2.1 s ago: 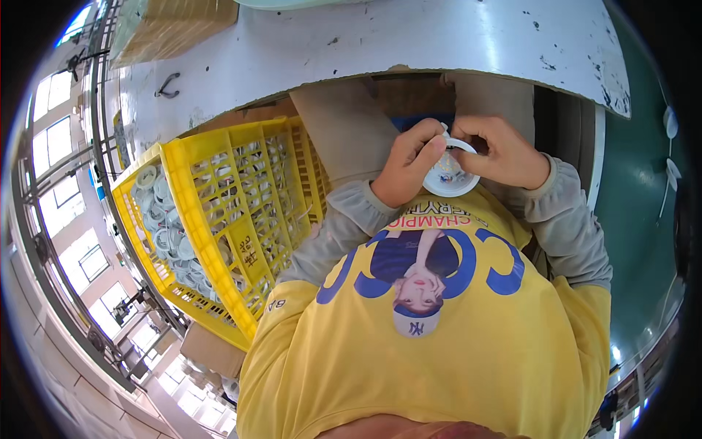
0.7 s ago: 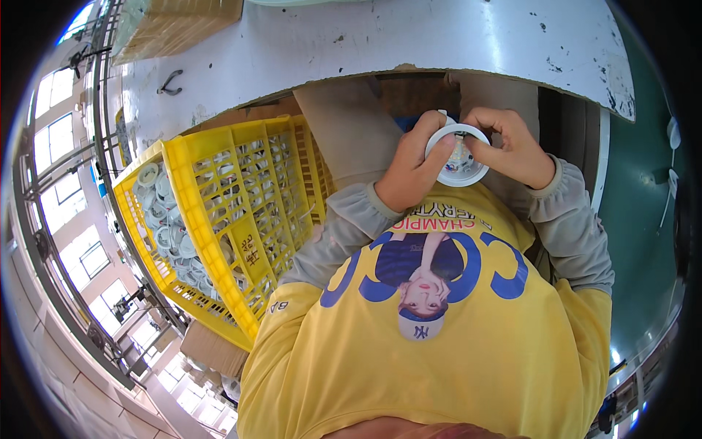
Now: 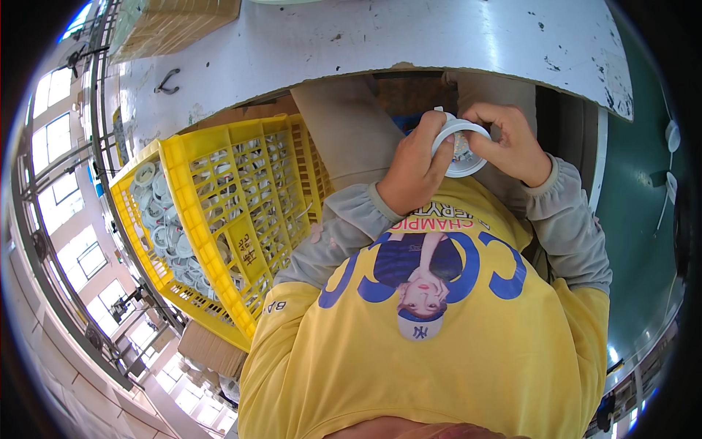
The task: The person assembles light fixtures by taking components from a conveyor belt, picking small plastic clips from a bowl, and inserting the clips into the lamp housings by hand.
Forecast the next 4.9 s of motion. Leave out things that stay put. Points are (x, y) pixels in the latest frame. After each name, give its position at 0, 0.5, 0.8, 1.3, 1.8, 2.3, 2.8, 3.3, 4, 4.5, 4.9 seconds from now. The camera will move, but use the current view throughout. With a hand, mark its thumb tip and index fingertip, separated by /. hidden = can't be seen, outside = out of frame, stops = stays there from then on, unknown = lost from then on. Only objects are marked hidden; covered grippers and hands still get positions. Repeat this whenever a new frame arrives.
white round lamp housing with wire: (460, 149) (459, 151) (457, 160) (455, 162) (457, 159) (453, 156) (454, 155) (446, 141) (433, 162) (430, 149) (427, 148)
left hand: (450, 142)/(449, 128) (449, 138)/(446, 130) (441, 129)/(444, 131) (447, 132)/(445, 142) (450, 131)/(445, 141) (439, 124)/(442, 135) (438, 124)/(437, 140) (433, 120)/(437, 125) (430, 138)/(439, 137) (407, 120)/(423, 132) (408, 119)/(422, 129)
right hand: (470, 137)/(466, 131) (468, 140)/(466, 137) (464, 147)/(465, 143) (459, 150)/(471, 149) (453, 147)/(464, 145) (453, 146)/(458, 142) (453, 144)/(456, 142) (463, 133)/(462, 128) (458, 152)/(453, 138) (447, 157)/(448, 131) (446, 156)/(449, 135)

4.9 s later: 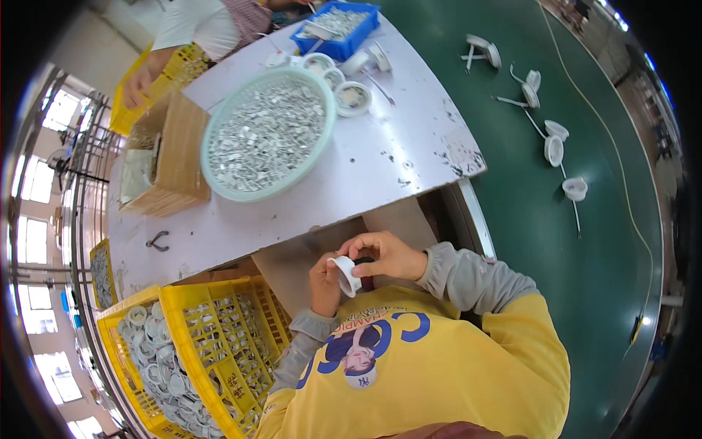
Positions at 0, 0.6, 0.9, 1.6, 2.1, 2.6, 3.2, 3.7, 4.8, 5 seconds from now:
white round lamp housing with wire: (346, 275) (339, 296) (345, 317) (292, 295) hidden hidden hidden hidden hidden hidden
bunch of white lamp housings with wires: (554, 150) (554, 150) (554, 150) (554, 150) (554, 150) (554, 150) (554, 150) (545, 148) (392, 106) (392, 106)
left hand: (328, 261)/(343, 265) (324, 283)/(345, 270) (327, 310)/(352, 293) (262, 301)/(280, 282) (170, 422)/(168, 418) (283, 275)/(288, 269) (345, 259)/(349, 259) stops
right hand: (356, 275)/(354, 262) (358, 301)/(350, 287) (358, 311)/(348, 300) (355, 304)/(334, 293) (348, 289)/(341, 293) (521, 179)/(537, 148) (562, 183)/(592, 162) (542, 142)/(549, 137) (536, 127)/(559, 105) (527, 111)/(547, 84)

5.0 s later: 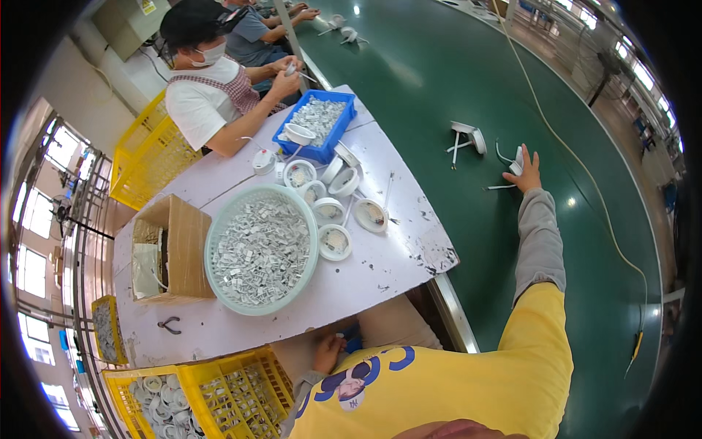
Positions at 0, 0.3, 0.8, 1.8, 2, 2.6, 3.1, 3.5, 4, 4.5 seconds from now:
bunch of white lamp housings with wires: (518, 162) (499, 154) (457, 127) (416, 145) (413, 147) (369, 140) (320, 168) (324, 179) stops
white round lamp housing with wire: hidden hidden hidden hidden hidden hidden hidden (347, 199) (324, 183) (371, 299)
left hand: (338, 339)/(342, 338) (338, 338)/(342, 337) (341, 336)/(345, 336) (352, 327)/(351, 318) (354, 327)/(350, 318) (355, 326)/(356, 324) (351, 327)/(353, 324) (348, 331)/(352, 333) (339, 331)/(344, 329) (341, 329)/(346, 328)
right hand: (505, 176)/(523, 144) (490, 161)/(506, 126) (463, 144)/(469, 109) (432, 150)/(424, 135) (429, 154)/(414, 134) (381, 144)/(367, 134) (315, 197)/(294, 195) (366, 218)/(360, 200) (342, 186)/(343, 167) (384, 294)/(377, 286)

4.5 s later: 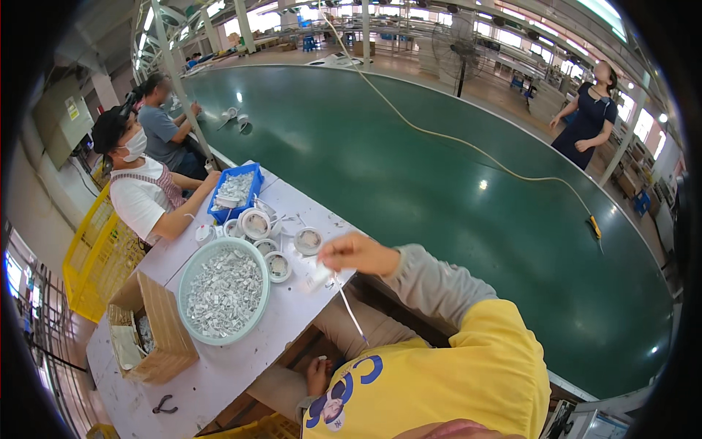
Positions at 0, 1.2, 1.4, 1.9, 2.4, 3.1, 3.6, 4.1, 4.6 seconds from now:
white round lamp housing with wire: (319, 274) (314, 357) (310, 361) (320, 366) (337, 355) (333, 350) (317, 370) (305, 359) (314, 345)
small white plastic clip: hidden hidden hidden hidden hidden hidden hidden (249, 285) (315, 317)
left hand: (322, 361)/(326, 359) (305, 355)/(309, 348) (302, 357)/(299, 349) (313, 364)/(314, 357) (331, 350)/(334, 349) (331, 347)/(333, 343) (313, 367)/(309, 362) (293, 356)/(294, 345) (318, 349)/(300, 330)
right hand: (327, 267)/(320, 266) (327, 349)/(322, 346) (290, 328)/(287, 324) (239, 313)/(230, 305) (236, 311)/(238, 305) (240, 314)/(238, 307) (246, 312)/(245, 307) (252, 287)/(250, 284) (321, 319)/(315, 311)

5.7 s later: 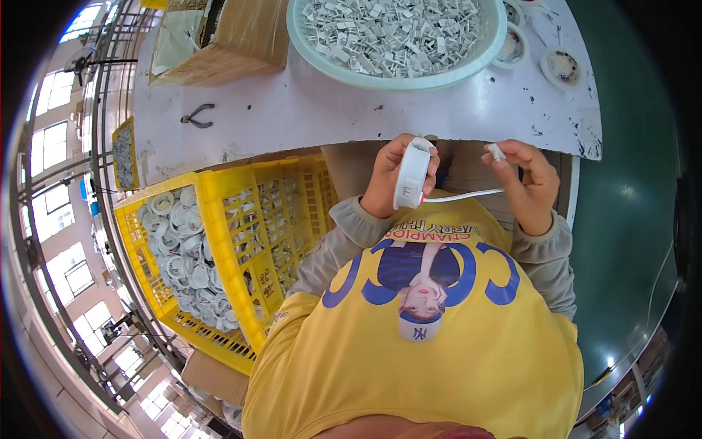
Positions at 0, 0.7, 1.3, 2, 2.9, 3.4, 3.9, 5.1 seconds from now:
white round lamp housing with wire: (414, 173) (429, 172) (468, 190) (469, 192) (470, 203) (469, 210) (468, 209) (463, 215)
small white plastic clip: (495, 151) (532, 147) hidden hidden hidden hidden hidden hidden
left hand: (415, 156)/(431, 148) (420, 153)/(438, 148) (474, 185)/(469, 159) (475, 187)/(472, 169) (472, 198)/(468, 178) (470, 203)/(466, 186) (468, 185)/(464, 189) (464, 184)/(463, 195)
right hand: (499, 163)/(499, 147) (535, 160)/(531, 139) (488, 176)/(483, 164) (486, 176)/(480, 167) (492, 194)/(482, 173) (483, 201)/(483, 193) (477, 202)/(483, 195) (472, 208)/(482, 205)

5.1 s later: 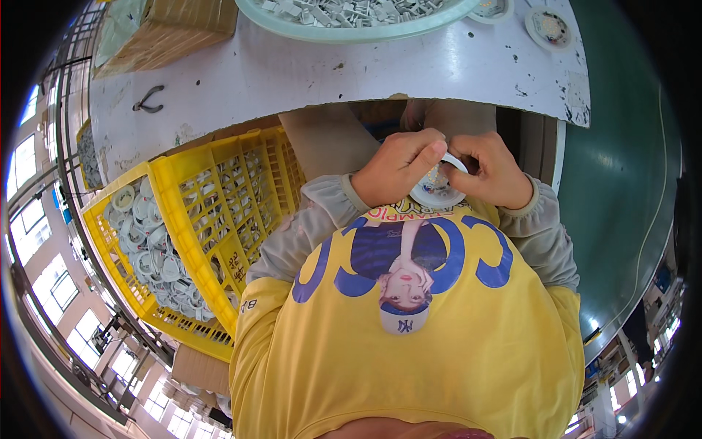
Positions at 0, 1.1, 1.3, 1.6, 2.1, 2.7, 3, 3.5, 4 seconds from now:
left hand: (440, 146)/(438, 159) (439, 145)/(432, 153) (438, 145)/(429, 153) (439, 145)/(432, 151) (436, 145)/(430, 152) (436, 150)/(429, 155) (437, 146)/(435, 153) (437, 132)/(449, 163) (442, 141)/(451, 167)
right hand: (450, 173)/(461, 169) (450, 171)/(464, 165) (448, 168)/(459, 163) (447, 169)/(458, 163) (447, 167)/(457, 160) (449, 175)/(460, 168) (449, 165)/(463, 159) (464, 145)/(455, 149) (468, 168)/(459, 156)

